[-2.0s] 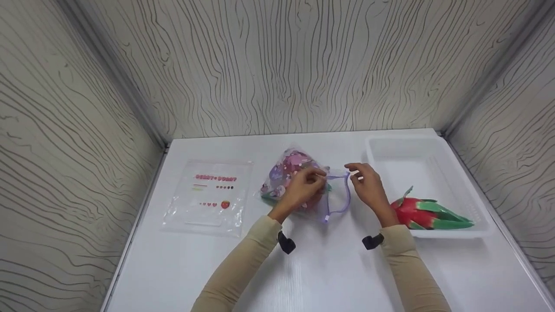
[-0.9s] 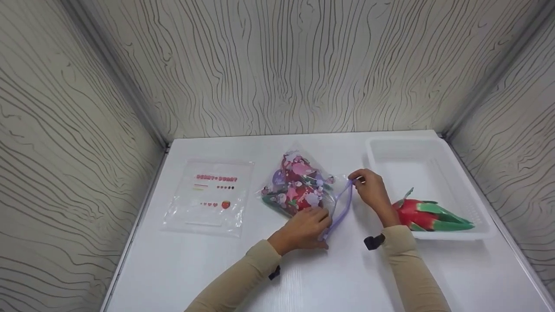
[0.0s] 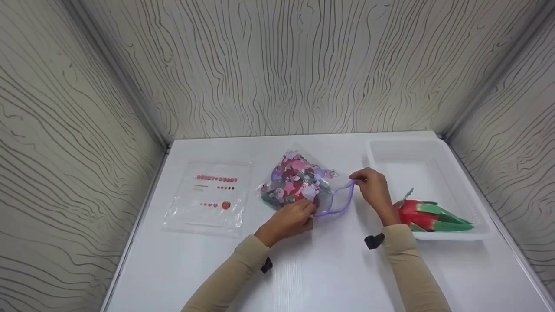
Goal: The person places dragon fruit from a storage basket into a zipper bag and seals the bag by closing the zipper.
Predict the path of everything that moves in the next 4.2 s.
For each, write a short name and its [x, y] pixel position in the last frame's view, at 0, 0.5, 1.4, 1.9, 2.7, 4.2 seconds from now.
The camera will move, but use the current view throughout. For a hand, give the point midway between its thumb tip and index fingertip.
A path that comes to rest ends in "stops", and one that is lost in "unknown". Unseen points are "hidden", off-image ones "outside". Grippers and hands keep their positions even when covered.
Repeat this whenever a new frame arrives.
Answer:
purple-zipper bag of dragon fruit: [301, 185] [302, 179] [303, 175] [308, 188] [306, 194] [306, 197]
left hand: [321, 224] [303, 211] [275, 180] [271, 171] [268, 170] [277, 174]
right hand: [361, 186] [361, 184] [360, 171] [366, 164] [361, 164] [343, 156]

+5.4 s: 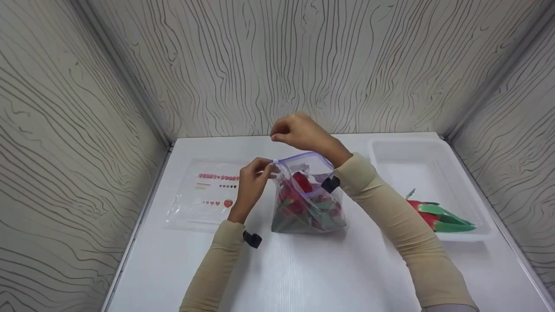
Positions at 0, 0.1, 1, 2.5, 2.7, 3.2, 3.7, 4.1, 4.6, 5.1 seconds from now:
right hand: [278, 146] [276, 150] [279, 167] [287, 169] [287, 169] [287, 169] [287, 169] [288, 168] [289, 170] [292, 171]

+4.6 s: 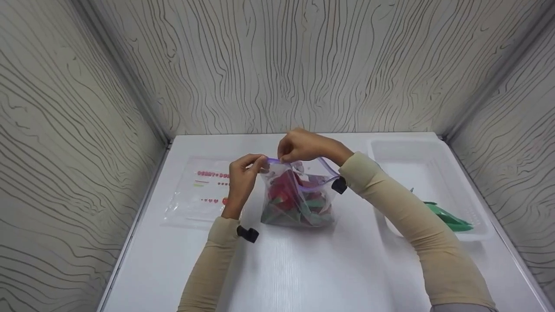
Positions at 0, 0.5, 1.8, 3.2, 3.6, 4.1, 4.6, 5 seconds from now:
left hand: [274, 166] [270, 166] [263, 166] [258, 166] stops
right hand: [288, 168] [291, 169] [308, 171] [317, 168] [318, 168] [318, 168] [323, 169] [328, 169]

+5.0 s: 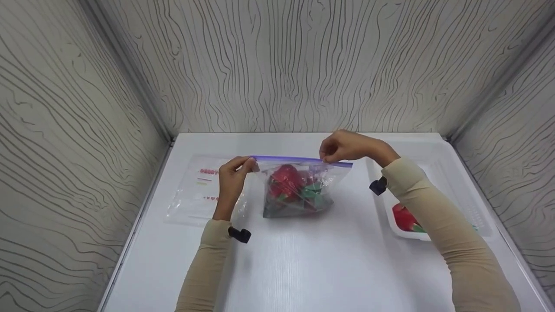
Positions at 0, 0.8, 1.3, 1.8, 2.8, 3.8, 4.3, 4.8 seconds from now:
left hand: [261, 168] [261, 167] [261, 167] [261, 167] [262, 168] [285, 187] stops
right hand: [332, 169] [339, 169] [346, 169] [353, 169] [350, 167] [348, 165] [353, 166] [334, 195]

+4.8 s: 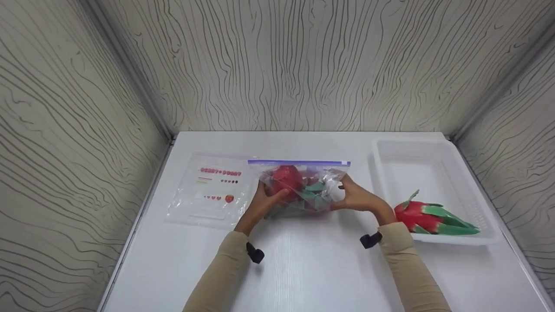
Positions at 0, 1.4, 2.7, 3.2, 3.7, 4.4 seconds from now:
purple-zipper bag of dragon fruit: [302, 187] [301, 188] [305, 178] [307, 171] [307, 165] [309, 160]
left hand: [284, 187] [289, 193] [292, 182] [294, 183] [293, 177] [296, 169]
right hand: [335, 195] [332, 187] [338, 190] [339, 185] [337, 182] [340, 175]

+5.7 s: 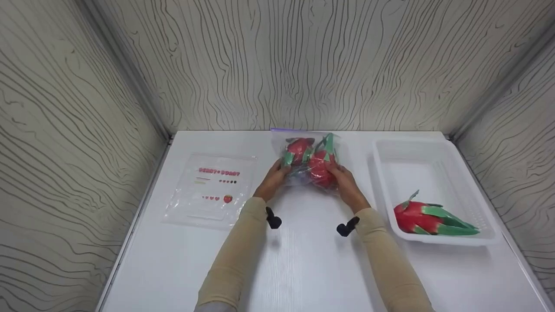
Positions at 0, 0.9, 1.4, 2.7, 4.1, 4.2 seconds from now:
left hand: [293, 169] [293, 172] [292, 174] [289, 172] [263, 180] [259, 180]
right hand: [336, 170] [338, 169] [338, 174] [341, 172] [319, 183] [316, 184]

